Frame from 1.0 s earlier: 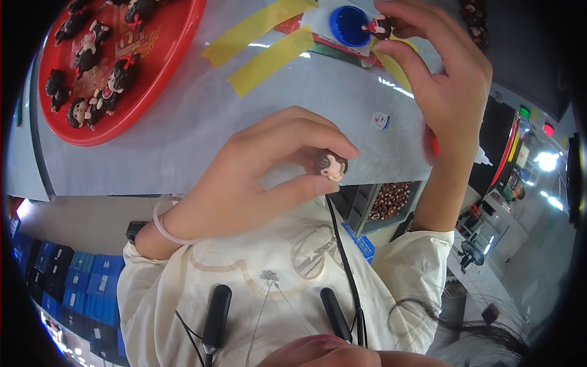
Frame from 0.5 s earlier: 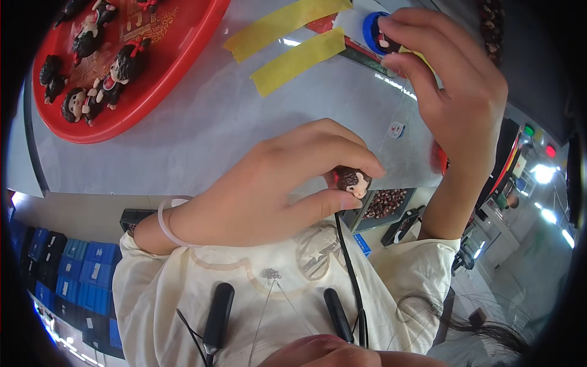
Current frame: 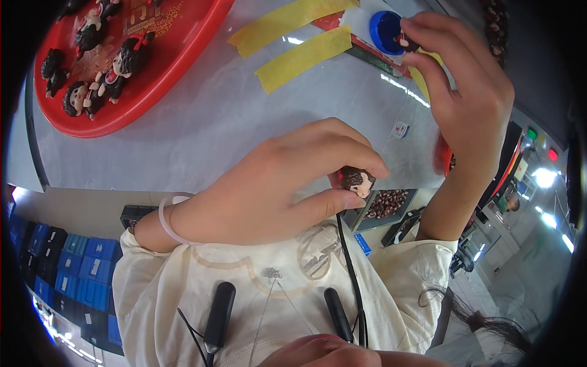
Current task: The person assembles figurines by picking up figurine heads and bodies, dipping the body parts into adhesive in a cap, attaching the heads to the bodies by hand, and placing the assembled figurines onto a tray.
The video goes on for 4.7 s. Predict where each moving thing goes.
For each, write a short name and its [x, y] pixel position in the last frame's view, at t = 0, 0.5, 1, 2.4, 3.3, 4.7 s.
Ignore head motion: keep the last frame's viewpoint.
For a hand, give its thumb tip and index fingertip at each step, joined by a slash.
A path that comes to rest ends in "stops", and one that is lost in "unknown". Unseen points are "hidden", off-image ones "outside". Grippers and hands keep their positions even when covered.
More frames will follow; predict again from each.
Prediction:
figurine head with brown hair and red bow: [356, 180] [355, 178] [357, 157] [345, 151] [320, 132] hidden
small brown figurine body with red bib: [407, 40] [407, 35] [418, 37] [374, 155] [297, 142] hidden
right hand: [410, 51]/[410, 30] [412, 47]/[421, 25] [418, 49]/[427, 23] [360, 164]/[395, 146] [458, 161]/[486, 139] [488, 152]/[498, 147]

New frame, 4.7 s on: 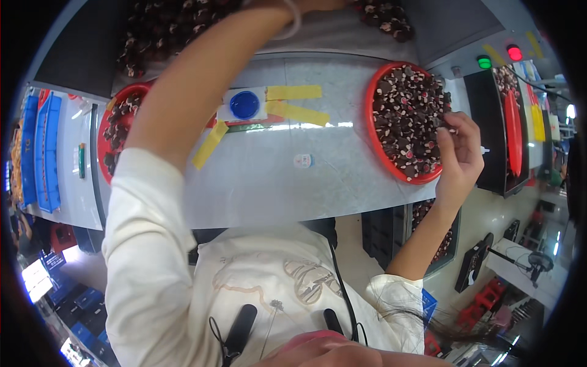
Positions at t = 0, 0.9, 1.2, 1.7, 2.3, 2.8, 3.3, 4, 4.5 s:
figurine head with brown hair: hidden [248, 200] [251, 200] [256, 205] [261, 211] [263, 210] stops
small brown figurine body with red bib: hidden [388, 132] [343, 123] [263, 89] [248, 102] [249, 100] [250, 101] [262, 94] [251, 97]
left hand: [349, 1]/outside [249, 216]/[253, 189] [250, 212]/[255, 189] [259, 222]/[263, 199] [261, 224]/[267, 204] stops
right hand: [442, 130]/[449, 116] [392, 143]/[393, 117] [348, 135]/[346, 104] [268, 93]/[258, 73] [258, 101]/[242, 93] [258, 98]/[244, 89] [259, 99]/[244, 89] [269, 97]/[257, 86] [258, 101]/[248, 86]

